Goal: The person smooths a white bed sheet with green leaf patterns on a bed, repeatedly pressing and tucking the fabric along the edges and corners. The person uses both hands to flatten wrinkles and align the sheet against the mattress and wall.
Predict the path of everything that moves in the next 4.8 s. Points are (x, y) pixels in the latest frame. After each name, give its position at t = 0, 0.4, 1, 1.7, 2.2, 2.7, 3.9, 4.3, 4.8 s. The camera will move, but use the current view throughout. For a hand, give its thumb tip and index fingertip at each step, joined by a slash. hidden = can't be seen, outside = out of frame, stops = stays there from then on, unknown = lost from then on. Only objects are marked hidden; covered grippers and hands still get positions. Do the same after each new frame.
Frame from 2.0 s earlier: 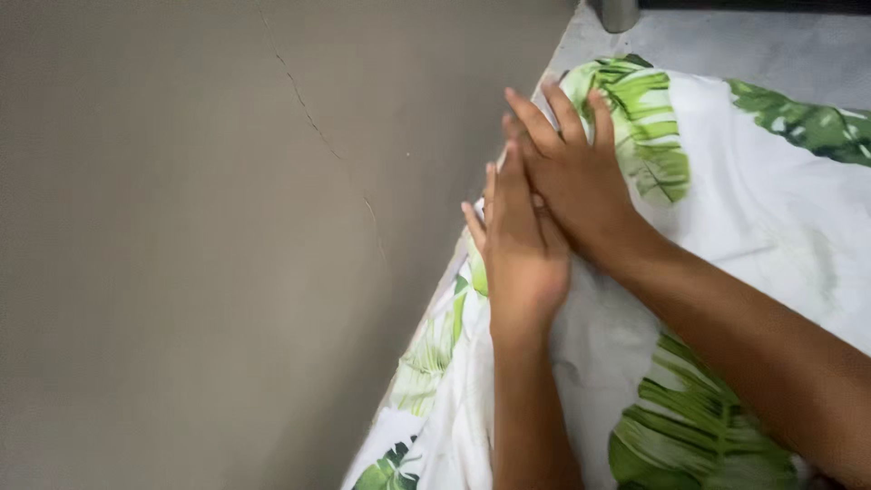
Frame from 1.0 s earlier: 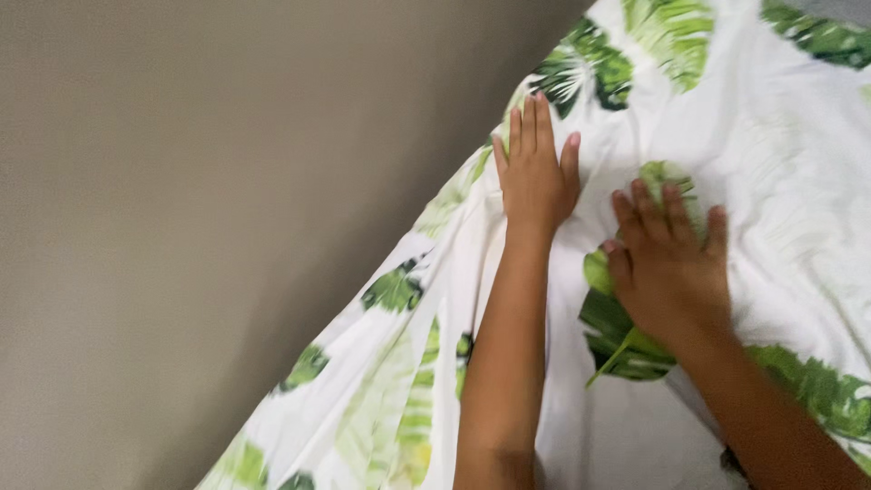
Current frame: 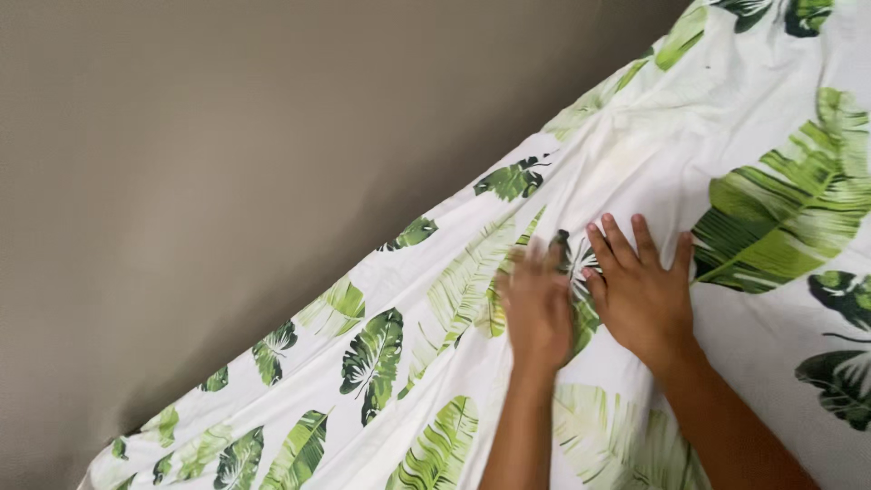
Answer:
white bed sheet with green leaf pattern: (612, 327) (596, 348) (582, 349) (579, 390) outside outside outside outside outside
left hand: (558, 276)/(546, 241) (493, 237)/(488, 244) (429, 237)/(419, 229) (618, 324)/(582, 283) (674, 470)/(632, 404) outside outside outside outside
right hand: (590, 269)/(596, 225) (589, 276)/(592, 231) (591, 277)/(588, 242) (618, 289)/(622, 242) (676, 434)/(674, 377) outside outside outside outside

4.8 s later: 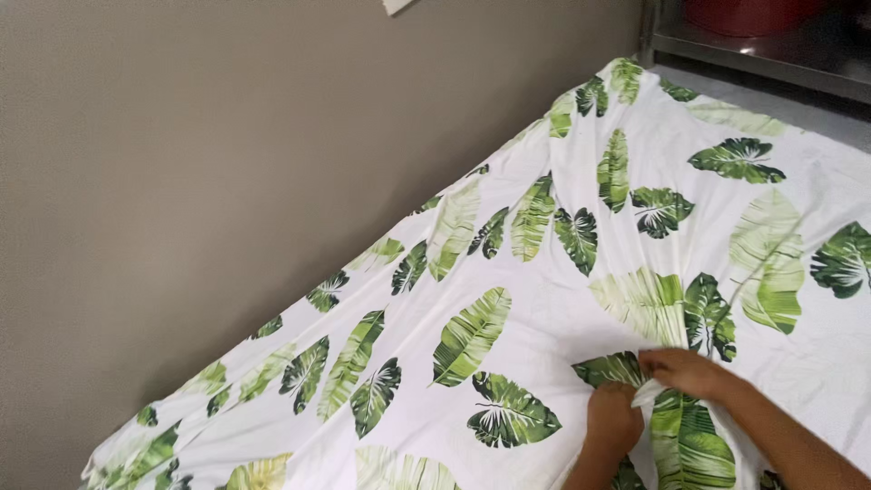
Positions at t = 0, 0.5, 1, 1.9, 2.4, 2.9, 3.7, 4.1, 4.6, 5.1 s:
white bed sheet with green leaf pattern: (572, 320) (585, 301) (602, 285) (602, 290) (596, 290) (590, 280) (584, 228) (596, 178) (619, 133) (598, 113)
left hand: (633, 407)/(632, 398) (645, 394)/(638, 395) (617, 321)/(588, 293) (608, 317)/(609, 312) (626, 333)/(628, 336) (650, 341)/(636, 346) (600, 213)/(579, 194) (589, 140)/(570, 126) (603, 76)/(589, 61) (597, 76)/(582, 64)
right hand: (656, 375)/(647, 371) (707, 334)/(701, 334) (725, 299)/(673, 268) (716, 298)/(708, 294) (730, 293)/(728, 295) (735, 294)/(740, 294) (606, 214)/(602, 189) (593, 150)/(591, 133) (610, 85)/(609, 69) (591, 39)/(597, 21)

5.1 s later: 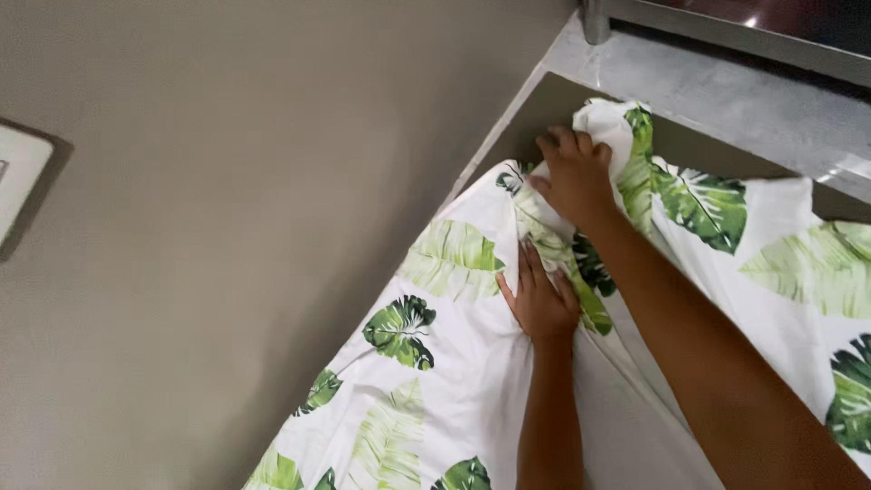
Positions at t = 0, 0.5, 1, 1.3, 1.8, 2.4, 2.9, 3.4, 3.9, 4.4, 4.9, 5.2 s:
white bed sheet with green leaf pattern: (572, 340) (560, 317) (556, 323) (548, 318) (536, 307) (523, 304) (521, 304) (571, 297) (540, 310) (545, 294) (545, 300) (518, 322)
left hand: (557, 270)/(527, 241) (561, 263)/(531, 238) (567, 269)/(539, 237) (567, 272)/(537, 238) (567, 269)/(540, 237) (569, 267)/(541, 236) (569, 273)/(543, 238) (565, 260)/(537, 228) (462, 222)/(443, 214) (410, 217)/(394, 211) (390, 237)/(385, 236) (368, 293)/(365, 292)
right hand: (534, 179)/(540, 146) (520, 155)/(521, 156) (485, 148)/(467, 119) (570, 141)/(571, 136) (542, 145)/(550, 110) (545, 74)/(528, 26) (571, 45)/(563, 13) (574, 221)/(586, 187) (572, 223)/(572, 219) (577, 216)/(577, 211) (573, 223)/(576, 220) (579, 231)/(583, 227)

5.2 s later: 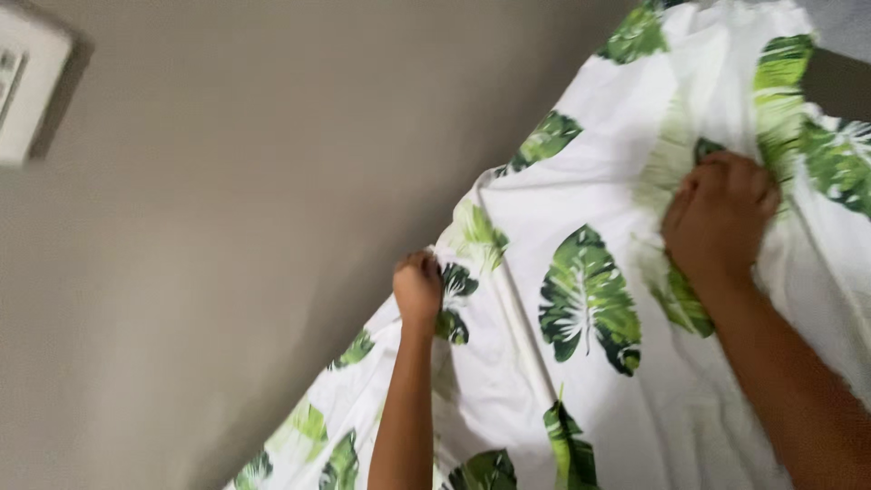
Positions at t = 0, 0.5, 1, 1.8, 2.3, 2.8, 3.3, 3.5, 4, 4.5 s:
white bed sheet with green leaf pattern: (599, 299) (568, 343) (616, 351) (667, 317) (676, 313) (695, 295) (694, 227) (685, 207) (686, 200) (675, 214)
left hand: (432, 255)/(429, 253) (534, 333)/(484, 299) (555, 325)/(514, 289) (556, 317)/(515, 285) (562, 307)/(520, 277) (596, 235)/(544, 212) (596, 163)/(597, 159) (583, 144)/(583, 146) (593, 150)/(545, 139) (585, 156)/(548, 141)
right hand: (695, 193)/(701, 189) (728, 200)/(751, 184) (838, 196)/outside outside outside (805, 109)/(839, 59) outside outside outside outside

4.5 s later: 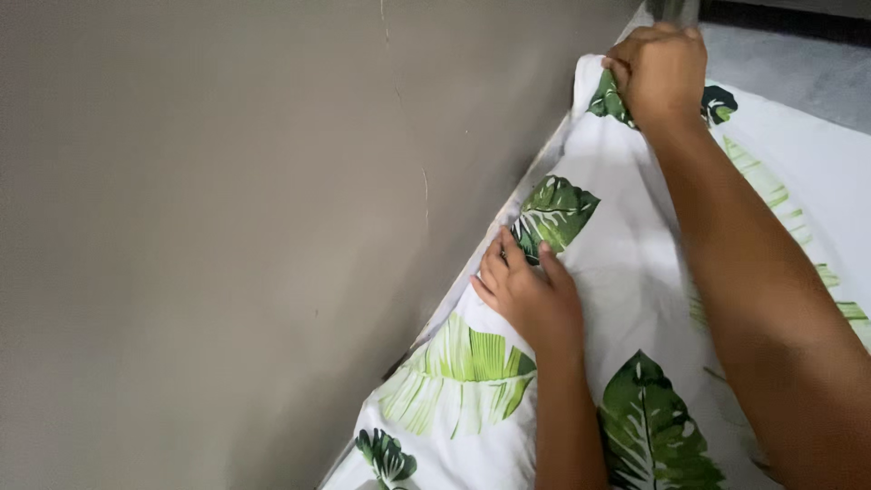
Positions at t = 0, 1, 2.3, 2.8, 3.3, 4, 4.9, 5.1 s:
white bed sheet with green leaf pattern: (633, 313) (618, 428) outside outside outside outside outside outside
left hand: (543, 247)/(504, 227) (539, 277)/(501, 247) outside outside outside outside outside outside
right hand: (613, 62)/(620, 64) (568, 316)/(571, 264) outside outside outside outside outside outside

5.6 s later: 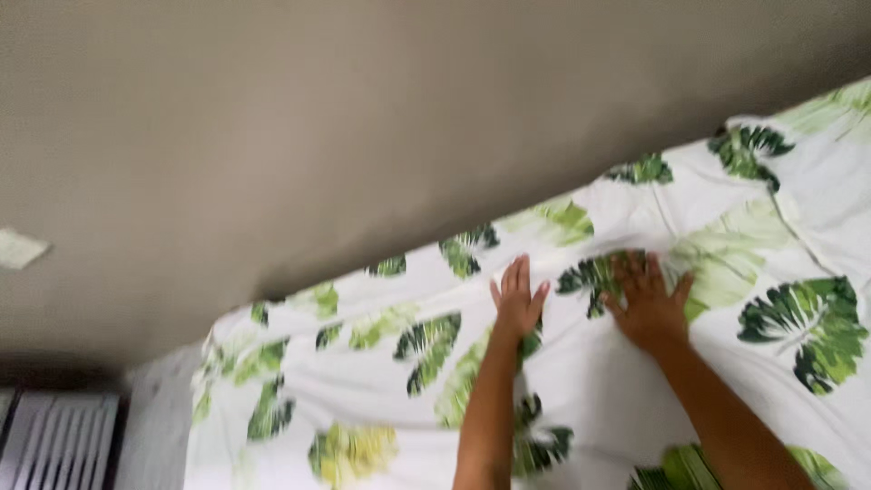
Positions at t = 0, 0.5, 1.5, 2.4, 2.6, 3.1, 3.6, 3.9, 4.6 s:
white bed sheet with green leaf pattern: (572, 340) (559, 325) (526, 352) (447, 396) (444, 394) (547, 360) (641, 342) (534, 360) (419, 398)
left hand: (549, 286)/(524, 258) (519, 261)/(513, 248) (446, 258)/(440, 253) (463, 324)/(437, 302) (459, 330)/(434, 309) (458, 329)/(436, 313) (498, 322)/(476, 299) (497, 343)/(474, 319) (439, 372)/(418, 346)
right hand: (605, 294)/(615, 255) (562, 271)/(575, 236) (567, 273)/(582, 239) (589, 306)/(590, 288) (595, 310)/(601, 294) (591, 319)/(605, 286) (559, 323)/(570, 289) (559, 345)/(570, 311) (525, 338)/(537, 301)

